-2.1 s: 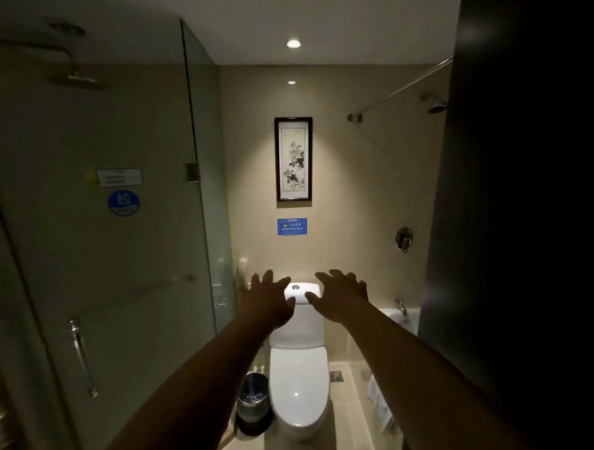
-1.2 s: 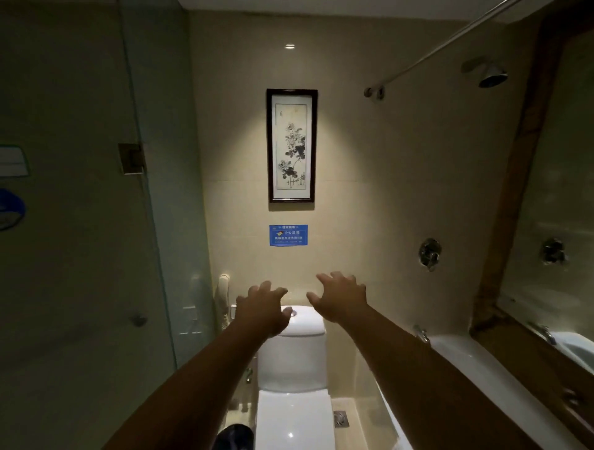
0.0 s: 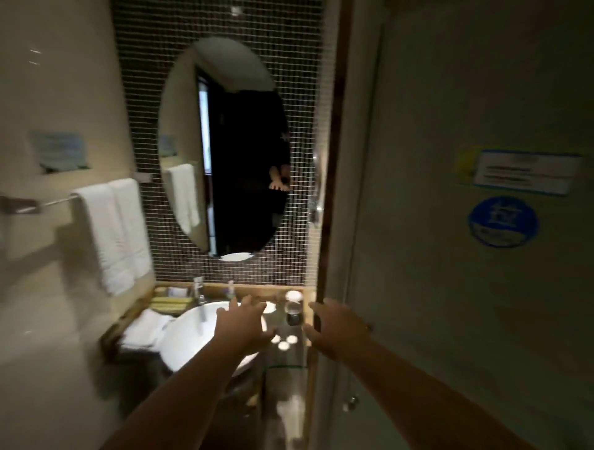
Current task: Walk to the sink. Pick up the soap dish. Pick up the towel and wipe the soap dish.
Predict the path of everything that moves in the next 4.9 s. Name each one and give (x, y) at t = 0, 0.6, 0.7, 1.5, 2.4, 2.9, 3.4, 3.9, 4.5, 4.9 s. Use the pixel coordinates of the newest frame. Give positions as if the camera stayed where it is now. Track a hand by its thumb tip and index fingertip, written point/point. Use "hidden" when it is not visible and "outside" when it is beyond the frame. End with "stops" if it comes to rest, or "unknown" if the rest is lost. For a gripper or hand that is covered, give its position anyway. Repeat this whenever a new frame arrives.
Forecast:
white shell-shaped soap dish: (268, 307) (268, 307) (268, 307) (268, 307) (268, 307) (268, 307) (262, 311) (263, 313) (232, 314) (224, 312)
left hand: (279, 328)/(267, 303) (240, 311)/(222, 293) (238, 311)/(222, 295) (214, 291)/(209, 281) (215, 304)/(214, 299) (231, 322)/(233, 318) (243, 319)/(243, 312) (241, 315)/(240, 307) (206, 313)/(210, 305) (201, 317)/(205, 307)
right hand: (304, 326)/(309, 306) (254, 302)/(255, 284) (249, 304)/(251, 288) (227, 279)/(232, 271) (227, 292)/(231, 289) (257, 306)/(259, 303) (255, 306)/(262, 300) (253, 312)/(263, 302) (232, 316)/(227, 297) (229, 313)/(217, 297)

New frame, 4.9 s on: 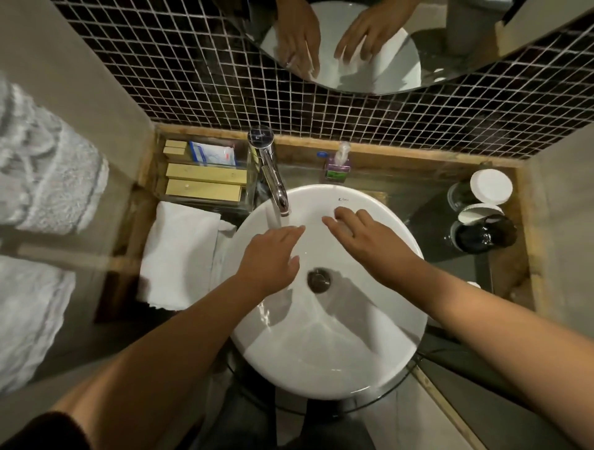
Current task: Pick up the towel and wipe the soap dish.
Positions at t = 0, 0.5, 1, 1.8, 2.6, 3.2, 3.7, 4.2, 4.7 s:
white shell-shaped soap dish: (342, 232) (350, 231) (346, 242) (330, 263) (278, 259) (289, 266) (298, 261) (307, 255) hidden
small white hand towel: (184, 256) (184, 256) (184, 256) (184, 256) (182, 247) (271, 230) (288, 226) (279, 253) (266, 244)
left hand: (300, 257)/(300, 225) (303, 248)/(303, 223) (297, 256)/(298, 234) (238, 258)/(241, 240) (201, 275)/(201, 239) (274, 285)/(280, 239) (281, 272)/(290, 233) (265, 292)/(285, 257) (268, 307)/(283, 259)
right hand: (361, 255)/(332, 215) (350, 257)/(343, 206) (346, 262)/(343, 219) (324, 288)/(326, 234) (270, 288)/(274, 231) (265, 283)/(268, 245) (277, 275)/(292, 224) (283, 279)/(289, 218) (288, 269)/(278, 214)

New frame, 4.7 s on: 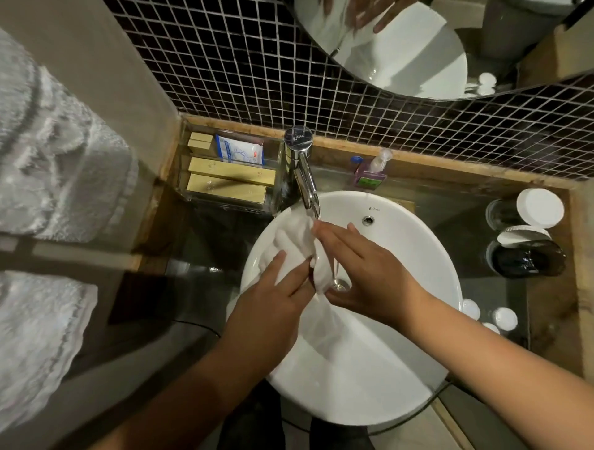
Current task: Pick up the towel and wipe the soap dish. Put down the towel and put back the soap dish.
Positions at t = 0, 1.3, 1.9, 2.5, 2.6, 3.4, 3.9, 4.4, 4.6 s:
white shell-shaped soap dish: hidden (345, 294) (304, 294) (321, 275) (339, 276) (346, 287) (350, 272) (300, 276) (303, 282)
small white hand towel: (295, 255) (309, 295) (282, 362) (278, 291) (298, 278) (292, 266) (201, 254) stops
left hand: (295, 325)/(315, 275) (292, 351)/(318, 305) (288, 320)/(294, 280) (290, 303)/(297, 247) (296, 313)/(306, 247) (300, 330)/(328, 277) (227, 284)/(242, 248) (240, 271)/(231, 237) (248, 271)/(228, 232)
right hand: (320, 287)/(315, 226) (325, 319)/(319, 252) (293, 329)/(309, 251) (316, 309)/(319, 237) (319, 304)/(325, 236) (307, 318)/(336, 254) (327, 301)/(354, 236) (294, 318)/(305, 243) (301, 321)/(307, 248)

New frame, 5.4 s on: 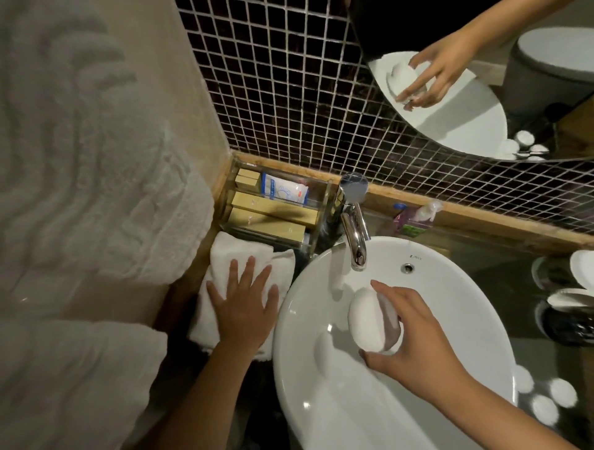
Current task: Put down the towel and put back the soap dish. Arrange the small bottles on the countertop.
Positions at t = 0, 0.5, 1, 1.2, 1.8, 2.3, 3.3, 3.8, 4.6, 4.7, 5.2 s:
white shell-shaped soap dish: (374, 321) (465, 317) (544, 297) (521, 279) (484, 274) (481, 271) stops
small white hand towel: (243, 289) (279, 264) stops
small white-capped bottle: (522, 379) (522, 379) (522, 379) (522, 379) (522, 379) (522, 379) (515, 304) (512, 269) hidden hidden hidden
small white-capped bottle: (562, 392) (562, 392) (562, 392) (562, 392) hidden hidden (568, 391) (569, 389) (511, 262) (502, 263) (497, 272)
left hand: (275, 287)/(267, 265) (470, 342)/(482, 268) (568, 328)/(568, 267) (529, 296)/(537, 253) (483, 275)/(487, 257) (550, 337)/(540, 321) (548, 382)/(547, 371) (522, 280)/(519, 260) (489, 290)/(478, 282) stops
right hand: (362, 361)/(370, 285) (468, 359)/(504, 273) (558, 328)/outside (531, 299)/(557, 257) (495, 295)/(505, 270) (568, 364)/(569, 341) (551, 413)/(568, 375) (548, 401)/(565, 362) (505, 270)/(529, 238) (498, 276)/(519, 245) (497, 281)/(501, 266)

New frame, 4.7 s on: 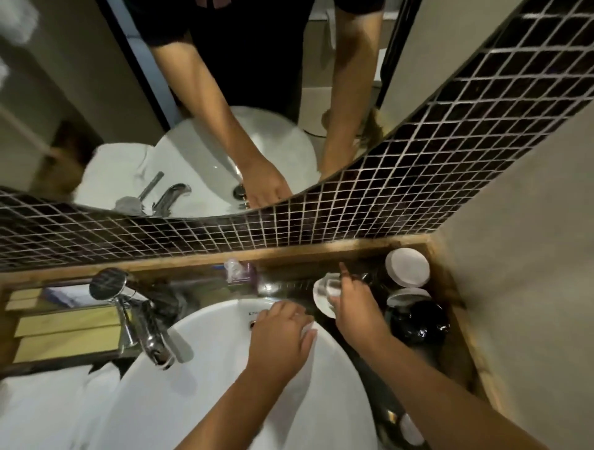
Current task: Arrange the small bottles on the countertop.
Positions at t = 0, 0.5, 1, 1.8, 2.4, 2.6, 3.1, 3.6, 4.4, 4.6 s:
small white-capped bottle: (332, 288) (333, 297) (337, 300) (337, 300) hidden hidden hidden hidden hidden hidden
small white-capped bottle: (411, 430) hidden hidden (374, 348) (336, 297) stops
left hand: (316, 326)/(314, 316) (316, 325)/(313, 315) (306, 324)/(310, 317) (298, 342)/(315, 319) (301, 337)/(313, 307) (310, 319)/(315, 303) (336, 305)/(334, 282) (336, 304)/(335, 280) (326, 310)/(325, 296) (320, 312)/(321, 298)
right hand: (333, 301)/(342, 263) (334, 307)/(338, 288) (359, 329)/(360, 302) (374, 360)/(380, 326) (333, 304)/(343, 276) (333, 307)/(341, 278) (334, 307)/(344, 285) (338, 303)/(345, 287) stops

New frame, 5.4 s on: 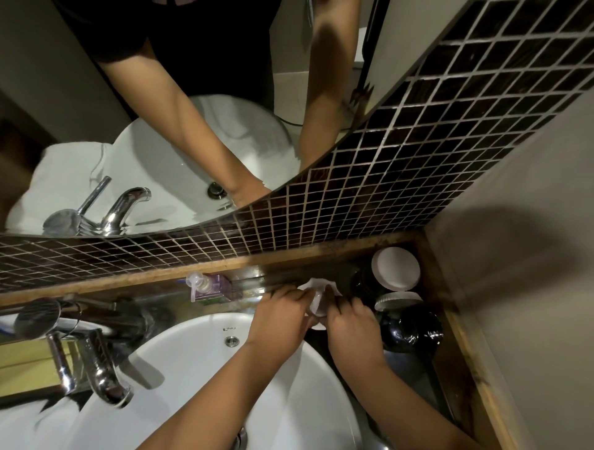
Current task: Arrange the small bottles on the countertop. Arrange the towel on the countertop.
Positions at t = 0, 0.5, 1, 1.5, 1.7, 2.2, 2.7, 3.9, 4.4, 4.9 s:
small white hand towel: (35, 427) (35, 427) (35, 427) (35, 427) (35, 427) (35, 427) (35, 427) outside outside outside
left hand: (314, 322)/(312, 297) (302, 329)/(311, 302) (297, 305)/(301, 287) (306, 305)/(316, 295) (301, 296)/(303, 284) (295, 297)/(296, 301) (270, 356)/(273, 337) outside outside outside
right hand: (337, 357)/(334, 314) (340, 353)/(334, 312) (329, 315)/(337, 294) (329, 307)/(332, 303) (339, 307)/(345, 302) (346, 307)/(347, 306) (342, 354)/(338, 318) outside/(11, 414) outside outside

